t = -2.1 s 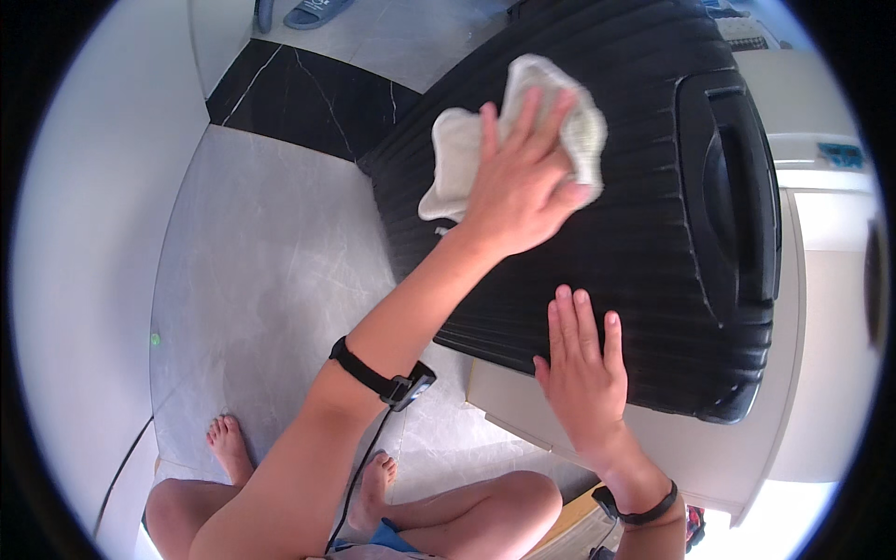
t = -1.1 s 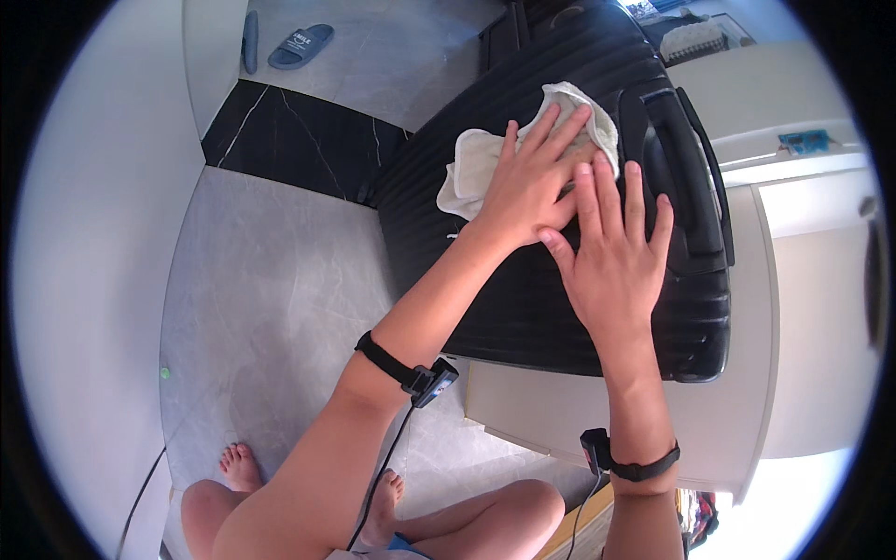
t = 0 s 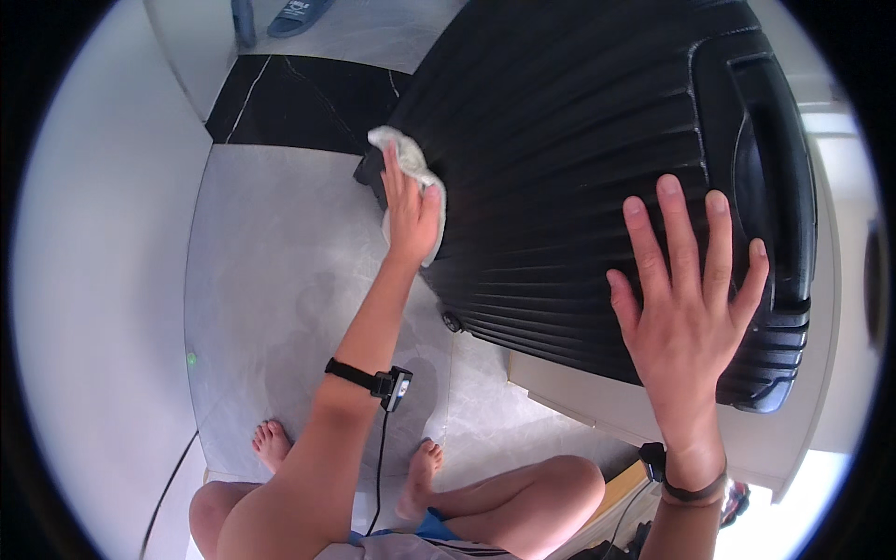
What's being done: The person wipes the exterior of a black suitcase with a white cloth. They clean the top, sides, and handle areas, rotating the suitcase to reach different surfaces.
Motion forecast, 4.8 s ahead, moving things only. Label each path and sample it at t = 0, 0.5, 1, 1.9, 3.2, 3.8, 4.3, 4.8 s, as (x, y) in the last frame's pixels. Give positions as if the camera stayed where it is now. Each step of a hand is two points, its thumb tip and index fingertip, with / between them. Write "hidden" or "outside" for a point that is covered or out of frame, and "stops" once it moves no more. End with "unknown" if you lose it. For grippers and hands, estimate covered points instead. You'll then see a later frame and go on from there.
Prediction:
black suitcase: (602, 189) (578, 183) (563, 239) (553, 217) (611, 211) (685, 236) (744, 179) (779, 165)
white cloth: (412, 189) (407, 224) (613, 178) (457, 260) (522, 291) (575, 239) (615, 237) (677, 367)
left hand: (438, 180)/(417, 143) (415, 203)/(402, 190) (715, 258)/(710, 217) (497, 273)/(473, 243) (565, 334)/(566, 308) (586, 309)/(591, 288) (607, 345)/(594, 221) (688, 397)/(672, 351)
right hand: (620, 269)/(632, 200) (624, 259)/(642, 191) (603, 307)/(619, 259) (608, 276)/(619, 219) (657, 277)/(651, 251) (772, 345)/(802, 253) (744, 190)/(781, 138) (782, 251)/(763, 190)

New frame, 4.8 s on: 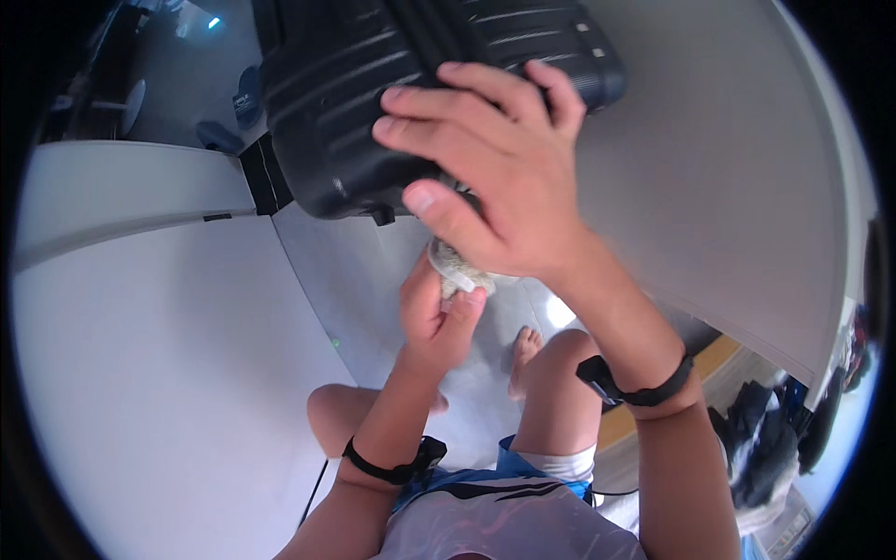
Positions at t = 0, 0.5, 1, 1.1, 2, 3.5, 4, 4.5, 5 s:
black suitcase: (413, 84) (449, 171) (556, 303) (578, 313) (606, 389) (614, 381) (614, 394) (616, 416) (601, 418)
white cloth: (459, 269) (531, 303) (586, 445) (585, 452) (548, 432) (620, 392) (640, 392) (618, 373) (660, 417)
left hand: (472, 288)/(471, 253) (520, 395)/(519, 371) (611, 454)/(619, 431) (613, 451)/(631, 428) (541, 485)/(559, 451) (559, 500)/(571, 487) (564, 504)/(575, 508) (567, 506)/(581, 510) (559, 515)/(573, 520)
right hand: (417, 187)/(402, 136) (489, 386)/(486, 358) (584, 430)/(549, 411) (595, 428)/(572, 414) (565, 423)/(552, 415) (597, 431)/(617, 396) (607, 434)/(643, 410) (651, 348)/(629, 335) (665, 443)/(653, 434)

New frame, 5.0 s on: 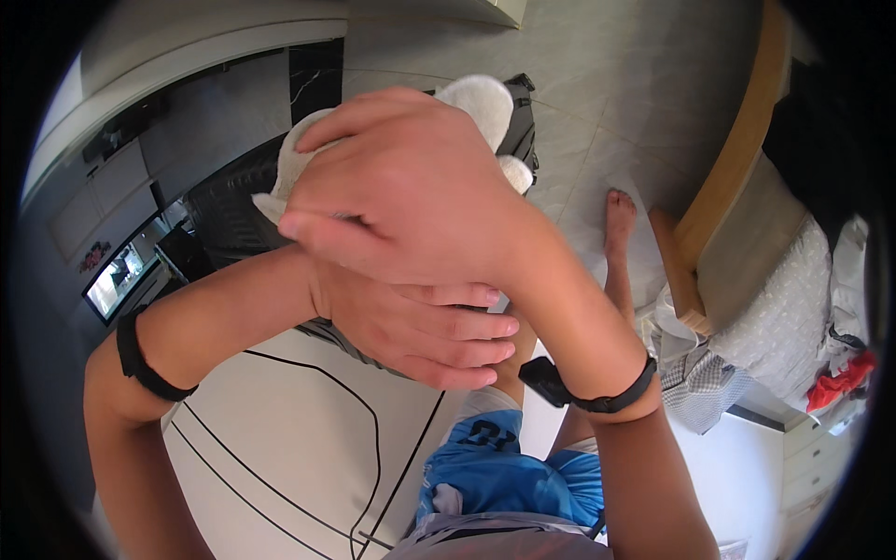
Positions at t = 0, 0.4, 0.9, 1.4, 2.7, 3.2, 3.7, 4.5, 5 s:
black suitcase: (357, 210) (363, 212) (386, 195) (402, 206) (407, 176) (412, 177) (417, 165) (400, 177) (377, 181)
white cloth: (406, 140) (368, 154) (496, 125) (469, 132) (458, 174) (483, 187) (421, 256) (447, 234) (488, 188)
left hand: (446, 353)/(483, 362) (453, 331)/(470, 314) (456, 325)/(475, 295) (433, 331)/(451, 295) (418, 314)/(432, 294) (410, 313)/(417, 307) (415, 347)/(466, 373) (404, 307)/(417, 285) (387, 285)/(391, 274)
right hand: (311, 211)/(318, 206) (351, 121)/(354, 127) (487, 91)/(476, 97) (429, 119)/(452, 119) (443, 200)/(442, 178) (478, 172)/(488, 176) (393, 269)/(421, 271) (454, 214)/(466, 196) (496, 161)/(498, 168)

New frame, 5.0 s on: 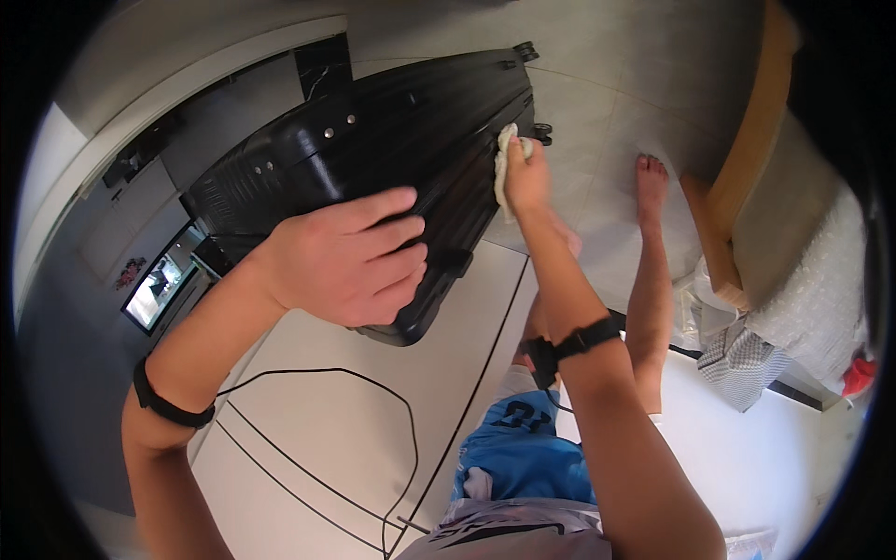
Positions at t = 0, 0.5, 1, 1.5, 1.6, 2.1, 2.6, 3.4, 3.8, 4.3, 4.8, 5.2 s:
black suitcase: (378, 175) (365, 155) (365, 143) (365, 135) (361, 127) (367, 133) (369, 130) (354, 142) (356, 128) (356, 125) (356, 142) (356, 143)
white cloth: (508, 165) (433, 278) (515, 179) (451, 212) (447, 201) (524, 138) (490, 192) (533, 101) (505, 115) (474, 120) (531, 118) (532, 121)
left hand: (400, 277)/(403, 266) (380, 245)/(395, 233) (377, 233)/(386, 218) (376, 239)/(385, 225) (374, 236)/(381, 222) (391, 247)/(393, 237) (436, 273)/(433, 244) (417, 304)/(375, 283) (412, 266)/(405, 241) (408, 272)/(412, 252) (419, 299)/(399, 283) (421, 281)/(388, 282)
right hand: (512, 137)/(516, 144) (391, 302)/(416, 272) (518, 140)/(511, 151) (405, 254)/(423, 227) (399, 241)/(421, 214) (522, 102)/(504, 115) (464, 223)/(467, 164) (528, 96)/(529, 93) (503, 116)/(504, 106) (458, 138)/(461, 98) (536, 93)/(533, 102) (533, 91)/(543, 99)

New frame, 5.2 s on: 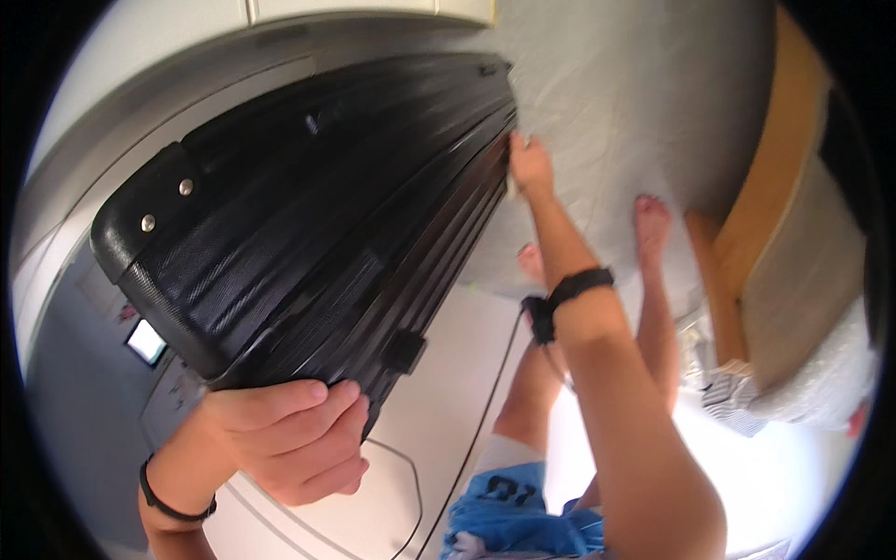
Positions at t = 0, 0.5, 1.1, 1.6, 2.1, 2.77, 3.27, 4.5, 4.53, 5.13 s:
black suitcase: (308, 231) (319, 253) (341, 222) (338, 214) (321, 214) (273, 228) (265, 199) (295, 239) stops
white cloth: (515, 165) (522, 192) (535, 194) (501, 166) (494, 172) (486, 158) (351, 184) (445, 133) (436, 131) (451, 87)
left hand: (363, 449)/(331, 445) (546, 301)/(550, 279) (495, 178)/(516, 170) (489, 200)/(504, 174) (486, 203)/(495, 176) (470, 141)/(492, 127) (492, 151)/(510, 162) (477, 188)/(489, 188) (476, 188)/(486, 189) (468, 167)/(462, 173)
right hand: (513, 131)/(527, 138) (514, 151)/(520, 153) (503, 174)/(502, 176) (504, 189)/(497, 150) (499, 189)/(488, 160) (485, 170)/(490, 137) (320, 269)/(307, 256) (440, 150)/(435, 124) (434, 149)/(428, 121) (444, 76)/(421, 61)

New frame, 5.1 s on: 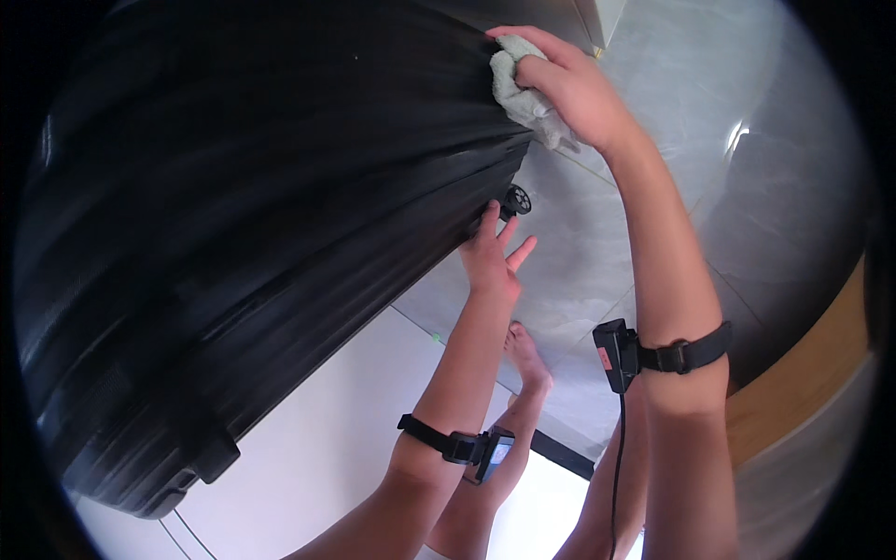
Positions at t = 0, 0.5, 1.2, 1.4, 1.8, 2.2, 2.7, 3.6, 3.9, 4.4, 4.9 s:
black suitcase: (252, 224) (218, 217) (199, 216) (205, 176) (208, 211) (227, 211) (243, 206) (242, 172) (229, 201) (231, 211) (292, 190)
white cloth: (524, 92) (320, 312) (436, 186) (289, 200) (467, 120) (574, 135) (611, 108) hidden outside (420, 22) (342, 311)
left hand: (497, 204)/(484, 208) (503, 221)/(484, 218) (495, 219)/(486, 221) (503, 210)/(493, 215) (487, 210)/(489, 204) (516, 219)/(517, 222) (523, 225)/(518, 219) (530, 228)/(521, 228) (529, 225)/(531, 236) (534, 229)/(528, 236) (536, 230)/(539, 251)
right hand: (524, 73)/(496, 45) (326, 408)/(277, 418) (392, 221)/(406, 161) (119, 383)/(66, 345) (423, 148)/(438, 90) (565, 124)/(569, 129) (591, 89)/(608, 94) unknown

